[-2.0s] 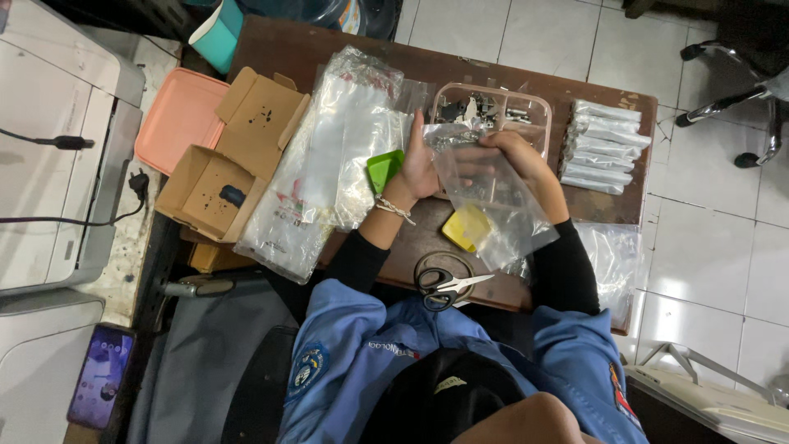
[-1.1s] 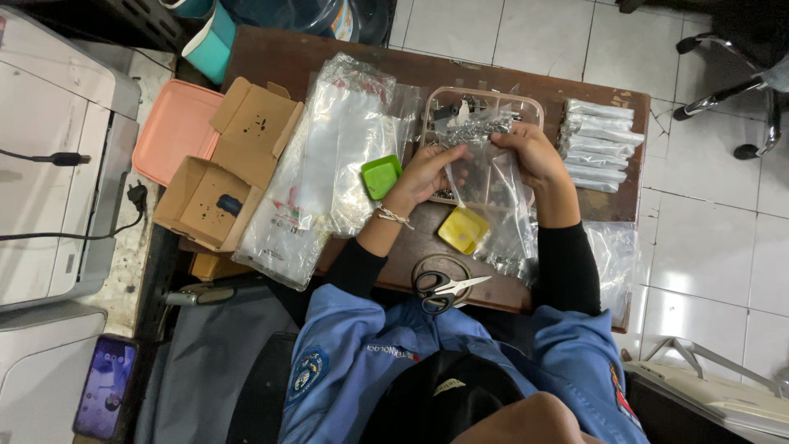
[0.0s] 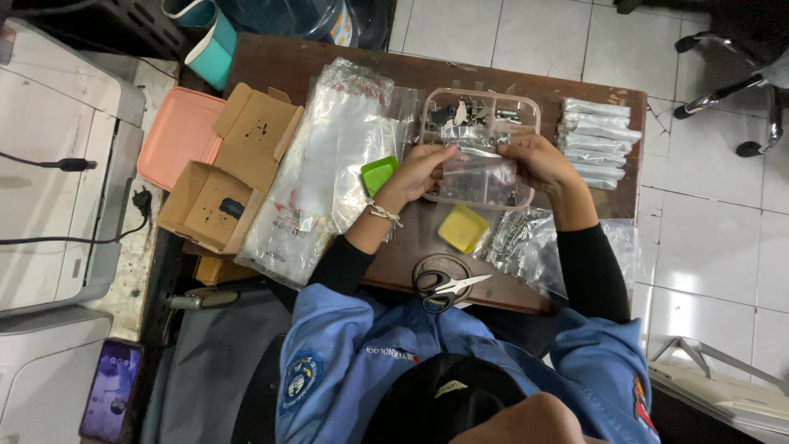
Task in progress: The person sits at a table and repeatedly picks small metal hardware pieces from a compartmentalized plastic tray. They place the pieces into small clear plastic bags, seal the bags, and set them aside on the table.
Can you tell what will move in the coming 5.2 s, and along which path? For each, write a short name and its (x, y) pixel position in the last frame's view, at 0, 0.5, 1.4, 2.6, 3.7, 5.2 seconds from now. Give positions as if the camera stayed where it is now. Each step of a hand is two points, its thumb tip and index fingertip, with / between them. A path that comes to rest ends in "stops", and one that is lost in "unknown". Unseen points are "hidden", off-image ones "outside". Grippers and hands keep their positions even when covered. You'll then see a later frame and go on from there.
clear plastic bag of metal hardware: (477, 173) (469, 161) (465, 173) stops
left hand: (457, 144)/(463, 154) (444, 141)/(446, 131) (443, 160)/(439, 143) (438, 165)/(440, 140) (434, 164)/(435, 144) (432, 164)/(440, 155)
right hand: (501, 148)/(499, 154) (496, 144)/(491, 132) (491, 160)/(493, 144) (489, 167)/(494, 133) (484, 163)/(488, 141) (488, 165)/(485, 156)

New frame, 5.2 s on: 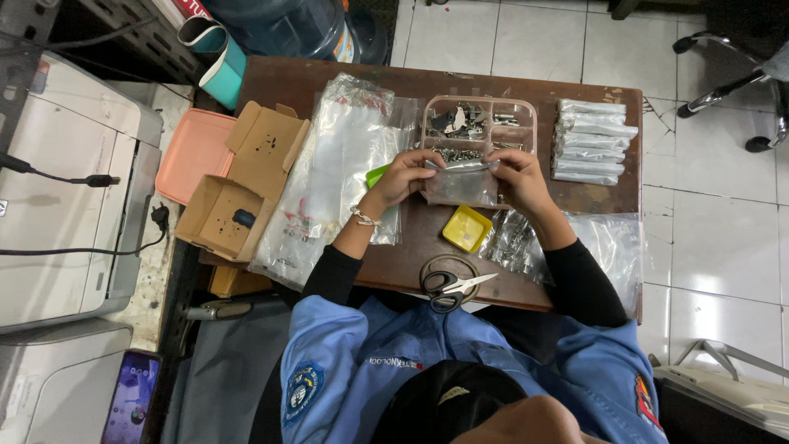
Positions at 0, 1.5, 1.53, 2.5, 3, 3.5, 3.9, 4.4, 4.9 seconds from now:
clear plastic bag of metal hardware: (462, 178) (455, 179) (455, 179) (461, 197) (456, 215) (446, 208) (447, 202) (448, 203) (439, 209)
left hand: (434, 168)/(442, 159) (437, 185)/(444, 162) (436, 184)/(444, 165) (446, 204)/(449, 193) (448, 213)/(450, 204) (438, 211)/(447, 204) (428, 207)/(438, 198) (428, 207)/(442, 199) (428, 208)/(443, 201)
right hand: (489, 168)/(486, 158) (481, 184)/(477, 156) (479, 185)/(476, 163) (481, 210)/(476, 186) (471, 210)/(464, 204) (458, 208)/(454, 209) (479, 150)/(480, 141) (480, 139)/(478, 142) (444, 209)/(443, 205)

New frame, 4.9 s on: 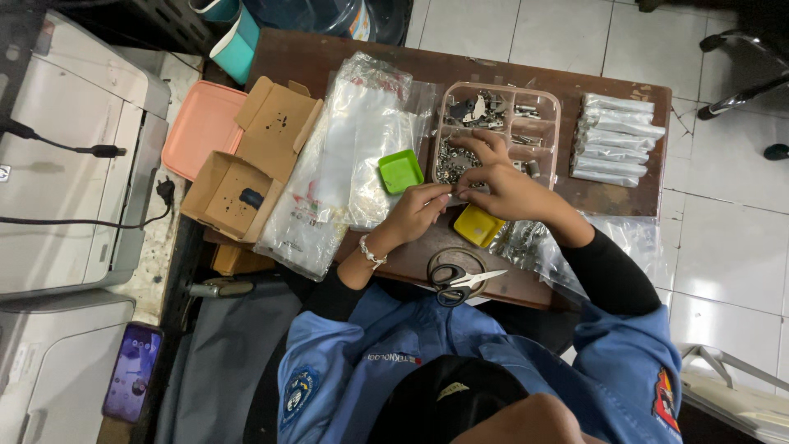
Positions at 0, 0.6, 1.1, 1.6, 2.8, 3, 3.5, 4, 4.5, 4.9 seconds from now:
clear plastic bag of metal hardware: (455, 199) (452, 200) (451, 203) (459, 210) (529, 206) (619, 158) stops
clear plastic bag of metal hardware: hidden hidden hidden hidden (618, 252) (618, 252) (618, 252) (608, 247) (646, 252) (653, 254)
left hand: (443, 196)/(459, 190) (443, 198)/(457, 186) (448, 199)/(451, 171) (457, 217)/(461, 189) (503, 225)/(512, 199) (487, 221)/(491, 200) (469, 225)/(476, 222) (464, 228)/(469, 226) (486, 223)/(491, 218) (572, 230)/(588, 195)
right hand: (460, 199)/(460, 195) (455, 199)/(459, 194) (461, 198)/(454, 176) (473, 218)/(472, 209) (551, 206)/(544, 198) (638, 164)/(631, 154) (641, 159)/(651, 150) (617, 233)/(618, 227) (627, 207)/(636, 211) (604, 205)/(602, 212)

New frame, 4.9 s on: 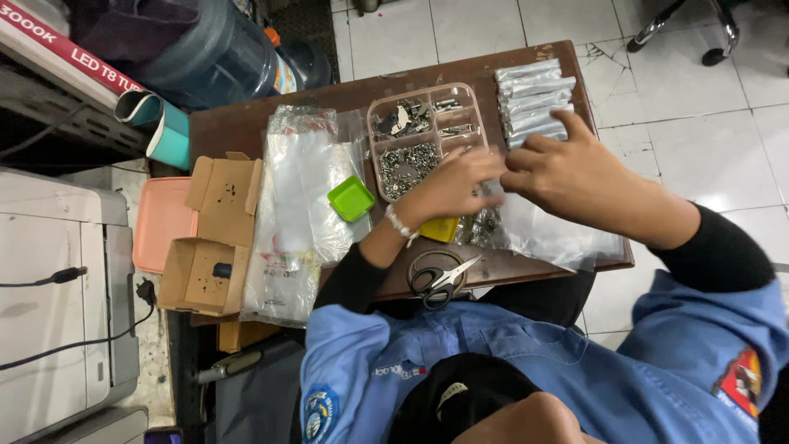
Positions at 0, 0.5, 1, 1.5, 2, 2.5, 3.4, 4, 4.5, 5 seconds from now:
clear plastic bag of metal hardware: (524, 203) (393, 101) (373, 82) (392, 119) (395, 129) (389, 146) (389, 128) (416, 159) (412, 153) (410, 151)
left hand: (506, 201)/(509, 164) (396, 120)/(417, 118) (392, 144)/(400, 136) (392, 144)/(396, 131) (394, 144)/(397, 133) (380, 158)/(399, 146) (403, 146)/(391, 137) (381, 150)/(377, 131) (398, 149)/(404, 142) (398, 143)/(402, 141)
right hand: (517, 169)/(518, 176) (447, 147)/(453, 153) (427, 122)/(422, 118) (420, 134)/(413, 127) (424, 134)/(415, 128) (440, 136)/(426, 152) (417, 153)/(408, 136) (441, 150)/(419, 138) (437, 133)/(423, 120) (430, 122)/(417, 119)

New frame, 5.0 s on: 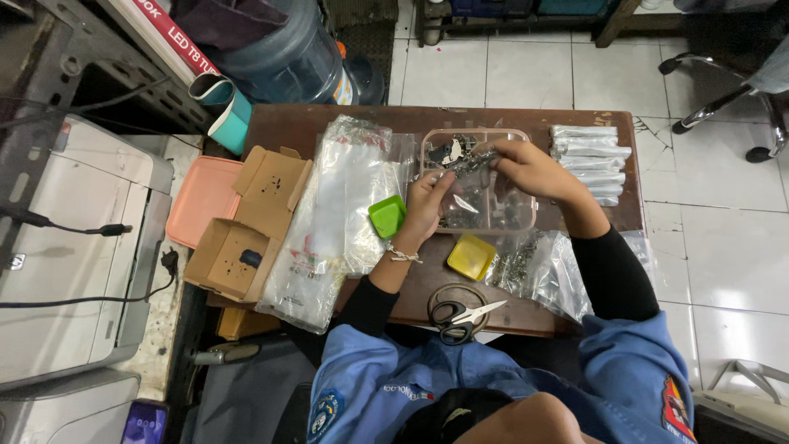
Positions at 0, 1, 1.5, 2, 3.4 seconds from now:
clear plastic bag of metal hardware: (478, 187) (479, 205) (474, 194) (475, 202) (470, 200)
left hand: (450, 174)/(454, 173) (441, 184)/(463, 186) (450, 183)/(452, 173) stops
right hand: (491, 162)/(478, 157) (510, 173)/(494, 173) (492, 181)/(490, 168) (492, 183)/(491, 178) (493, 187)/(492, 168)

